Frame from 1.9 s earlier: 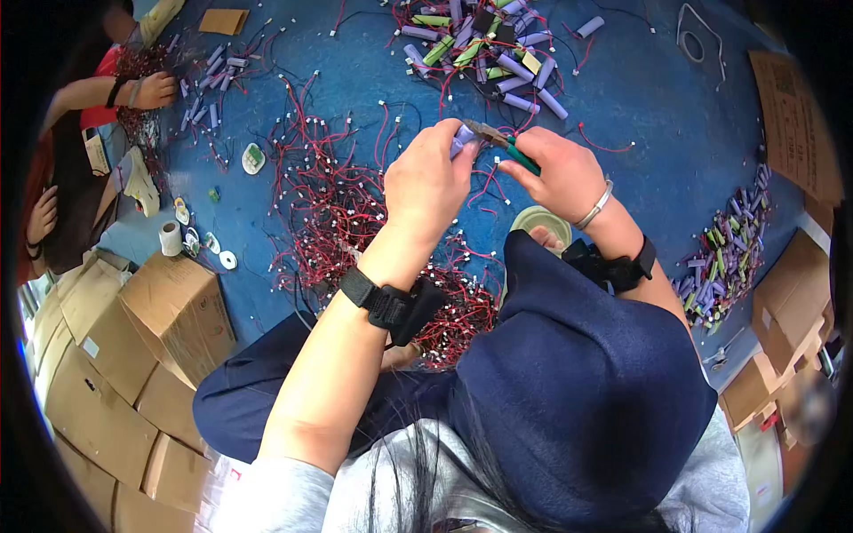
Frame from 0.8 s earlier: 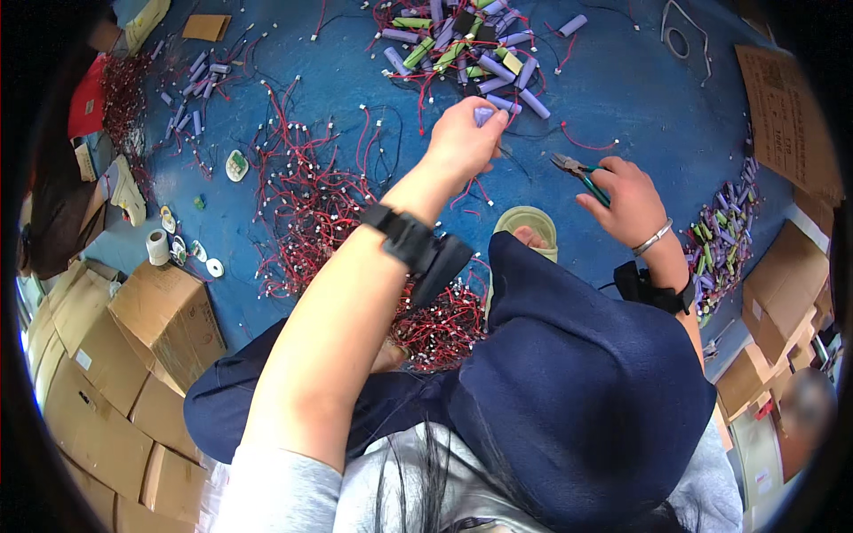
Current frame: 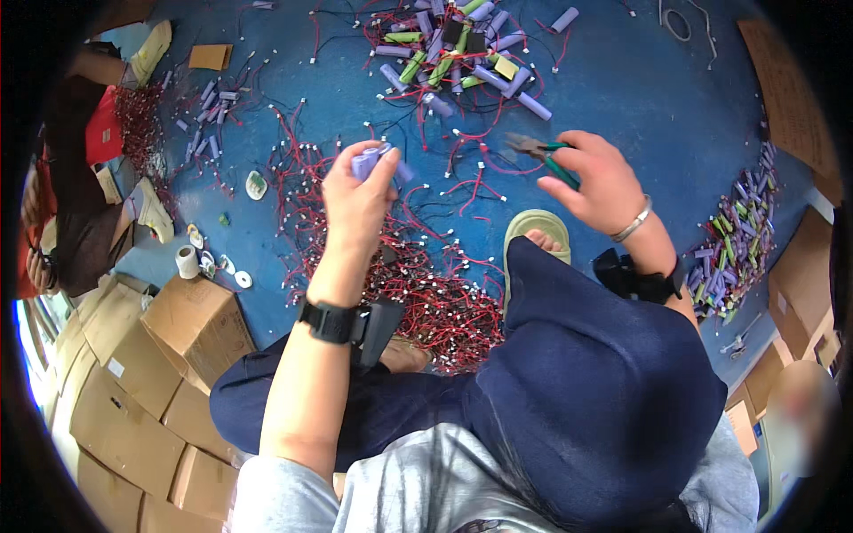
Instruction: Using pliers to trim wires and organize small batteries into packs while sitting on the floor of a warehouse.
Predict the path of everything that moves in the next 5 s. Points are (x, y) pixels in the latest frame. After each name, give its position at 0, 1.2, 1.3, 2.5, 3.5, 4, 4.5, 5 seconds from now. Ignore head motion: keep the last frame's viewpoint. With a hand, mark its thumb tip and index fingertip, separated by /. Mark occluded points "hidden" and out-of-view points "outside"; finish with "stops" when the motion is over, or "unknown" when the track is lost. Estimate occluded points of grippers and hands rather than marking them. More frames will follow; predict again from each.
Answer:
green-handled pliers: (542, 152) (455, 199) (464, 206) (427, 200) (463, 170) (453, 155) (465, 191) (476, 167)
bunch of purple batteries: (367, 164) (398, 211) (398, 216) (373, 209) (376, 196) (378, 192) (258, 191) (172, 408)
purple battery: (399, 168) (409, 224) (409, 233) (367, 171) (395, 189) (392, 180) hidden hidden
left hand: (398, 153)/(391, 151) (420, 210)/(423, 193) (420, 217)/(424, 199) (353, 171)/(363, 164) (401, 190)/(411, 171) (406, 179)/(399, 165) (228, 186)/(245, 155) (156, 403)/(161, 402)
right hand: (549, 186)/(561, 167) (468, 226)/(485, 207) (470, 233)/(495, 222) (452, 219)/(463, 205) (466, 209)/(490, 188) (470, 178)/(497, 165) (482, 214)/(479, 193) (498, 193)/(495, 169)

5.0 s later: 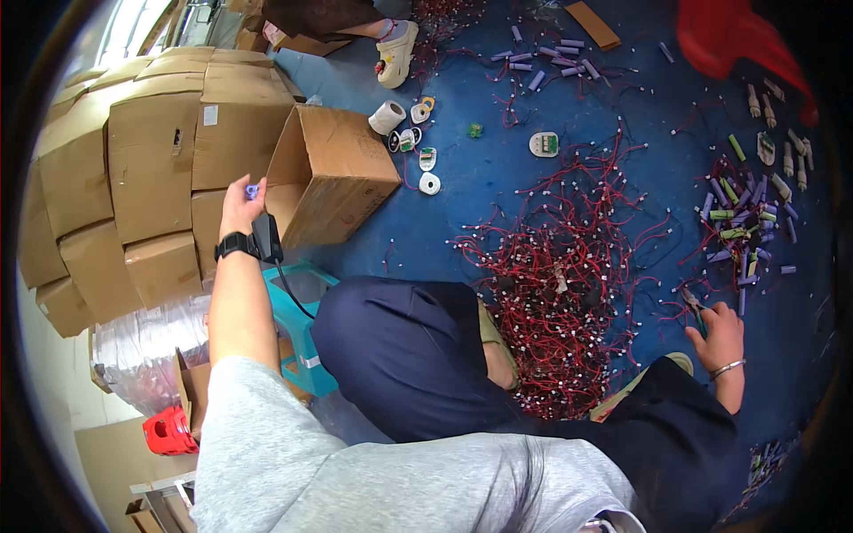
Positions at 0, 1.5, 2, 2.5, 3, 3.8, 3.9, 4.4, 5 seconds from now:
green-handled pliers: (696, 308) (725, 327) (713, 298) (707, 312) (710, 295) (722, 334) (768, 329) (722, 334) (717, 308)
purple battery: hidden (688, 198) (682, 255) (690, 234) (692, 263) (698, 293) (694, 275) (675, 262) (673, 311)
left hand: (243, 172)/(247, 176) (692, 196)/(684, 195) (683, 258)/(680, 248) (676, 232)/(680, 224) (686, 267)/(684, 245) (698, 284)/(702, 279) (683, 263)/(700, 271) (675, 257)/(684, 251) (692, 320)/(685, 318)
right hand: (691, 335)/(703, 320) (714, 346)/(725, 339) (703, 324)/(710, 314) (693, 341)/(703, 323) (696, 323)/(709, 305) (728, 352)/(705, 363) (778, 341)/(750, 359) (706, 351)/(715, 346) (701, 318)/(695, 322)

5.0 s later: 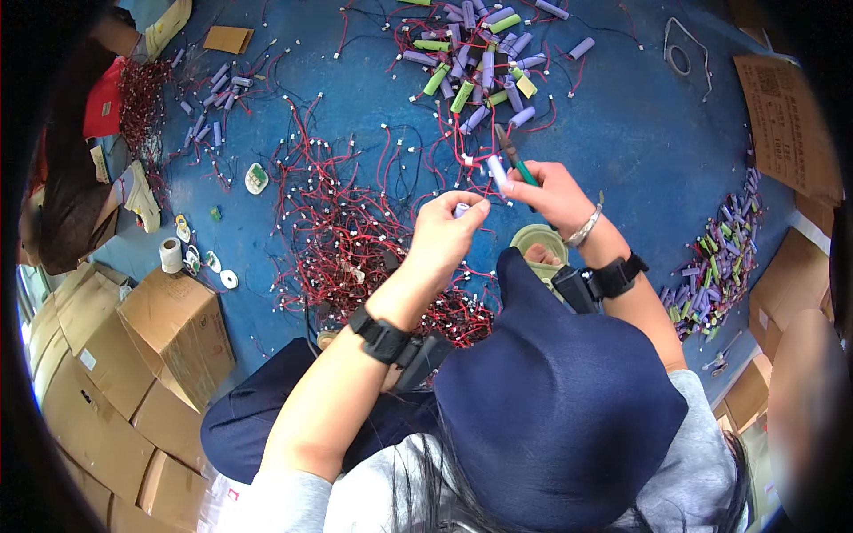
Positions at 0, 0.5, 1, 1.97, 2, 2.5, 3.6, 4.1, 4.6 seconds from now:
green-handled pliers: (516, 160) (516, 178) (470, 197) (495, 203) (499, 219) (553, 204) (475, 180) (474, 190) (481, 191)
purple battery: (461, 212) (389, 200) (379, 202) (381, 209) (385, 208) (497, 141) (396, 211) (396, 222) (406, 228)
purple battery: (497, 172) (428, 167) (401, 194) (401, 203) (404, 202) hidden hidden hidden hidden
purple battery: hidden (483, 140) (483, 140) (483, 140) (483, 140) hidden (410, 167) (402, 179) (415, 186)
left hand: (489, 201)/(485, 202) (404, 203)/(387, 206) (404, 187)/(411, 181) (409, 201)/(416, 186) (409, 198)/(414, 184) (513, 150)/(504, 145) (401, 177)/(387, 162) (397, 196)/(377, 171) (408, 208)/(387, 180)
right hand: (501, 188)/(508, 191) (511, 212)/(515, 199) (479, 237)/(477, 202) (513, 225)/(514, 219) (513, 243)/(516, 229) (561, 235)/(566, 215) (470, 219)/(489, 211) (475, 236)/(492, 214) (480, 234)/(508, 215)

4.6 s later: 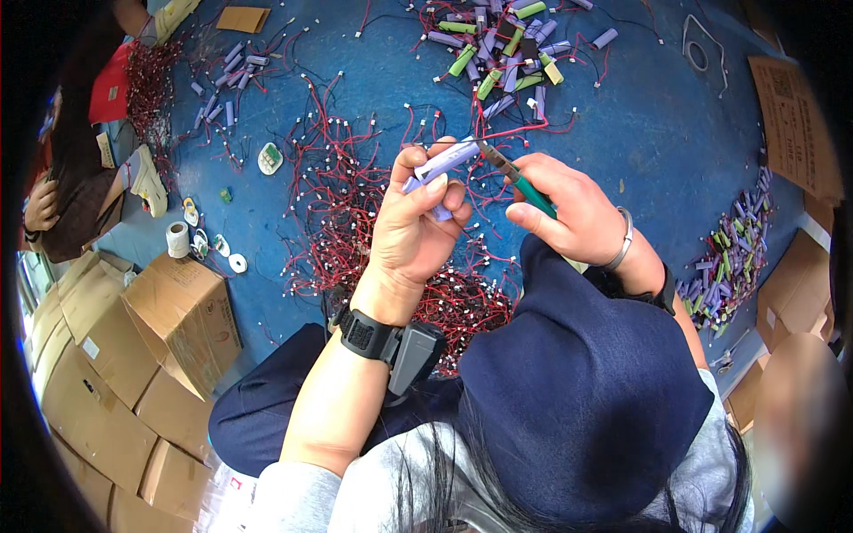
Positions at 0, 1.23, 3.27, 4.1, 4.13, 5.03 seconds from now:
green-handled pliers: (510, 172) (548, 127) (696, 101) (478, 17) (483, 28) (557, 90)
purple battery: (435, 207) (468, 227) hidden hidden hidden hidden
purple battery: (448, 161) (471, 173) hidden hidden hidden hidden
left hand: (438, 186)/(415, 156) (452, 172)/(465, 176) (154, 503)/(113, 436) (254, 253)/(241, 222) (258, 257)/(246, 226) (188, 242)/(177, 220)
right hand: (509, 215)/(536, 198) (543, 157)/(564, 156) (675, 157)/(694, 118) (535, 82)/(529, 26) (531, 85)/(523, 32) (584, 145)/(590, 99)

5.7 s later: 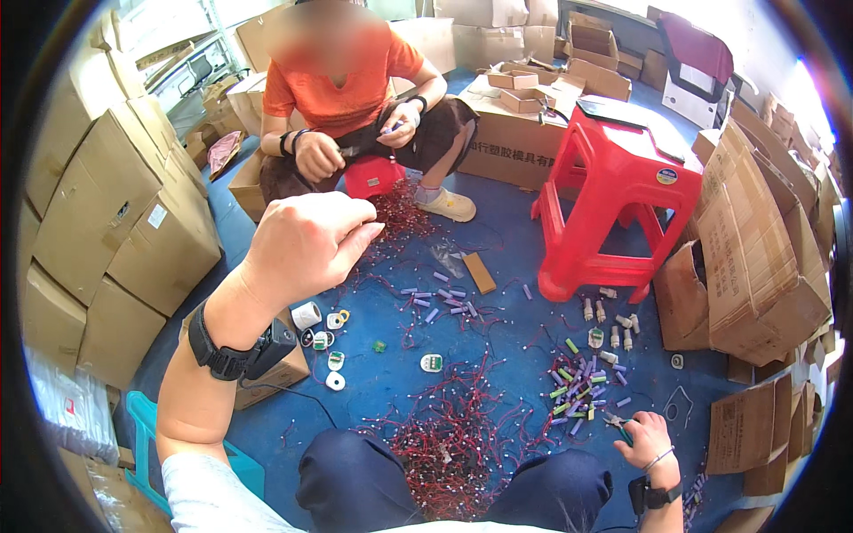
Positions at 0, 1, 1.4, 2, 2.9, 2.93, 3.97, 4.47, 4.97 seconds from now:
green-handled pliers: (621, 426) (612, 433) (606, 432) (619, 444) (616, 450) (616, 451) (602, 451) (615, 422) (622, 377)
left hand: (376, 228)/(368, 220) (90, 100)/(141, 61) unknown
right hand: (616, 448)/(625, 432) (610, 452)/(618, 437) (605, 452)/(614, 437) (612, 464)/(622, 451) (612, 466)/(620, 454) (613, 467)/(621, 455) (599, 465)/(604, 452) (609, 438)/(616, 433) (615, 389)/(622, 382)

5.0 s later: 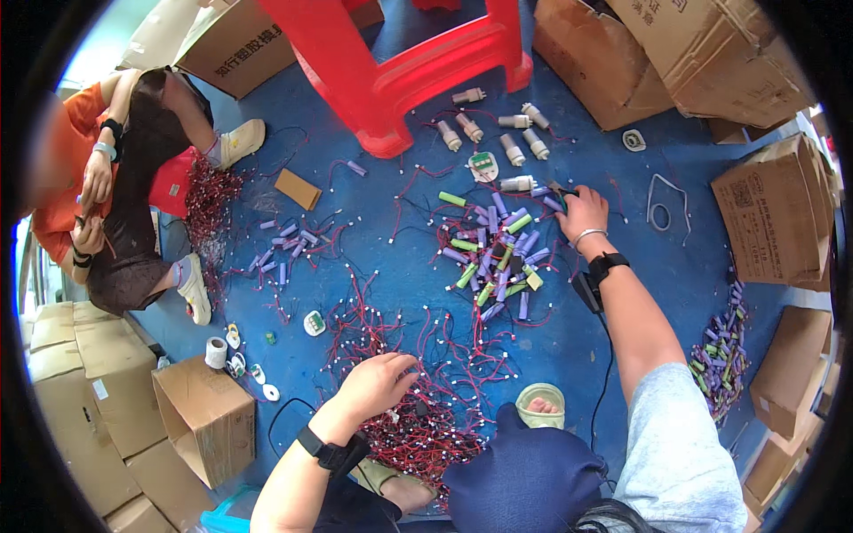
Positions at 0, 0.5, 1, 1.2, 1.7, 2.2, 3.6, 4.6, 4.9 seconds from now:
green-handled pliers: (561, 195) (510, 297) (478, 328) (527, 303) (479, 334) (484, 337) (560, 341) (447, 327) (445, 319)
purple battery: (552, 204) (509, 343) (478, 367) (428, 334) (433, 348) (438, 343) hidden (387, 359) (384, 363)
purple battery: (456, 256) (456, 256) (456, 256) (456, 256) (456, 256) (456, 256) hidden (401, 317) (389, 322)
left hand: (415, 378)/(413, 363) (503, 341)/(493, 306) (467, 364)/(471, 345) (437, 338)/(430, 319) (440, 340)/(434, 328) (447, 337)/(439, 322) (451, 262)/(450, 246) (393, 324)/(389, 311) (390, 328)/(380, 314)
right hand: (560, 215)/(566, 201) (526, 327)/(526, 304) (488, 363)/(489, 339) (520, 322)/(537, 308) (478, 368)/(491, 348) (484, 361)/(501, 349) (554, 373)/(564, 345) (450, 358)/(459, 331) (455, 350)/(461, 327)

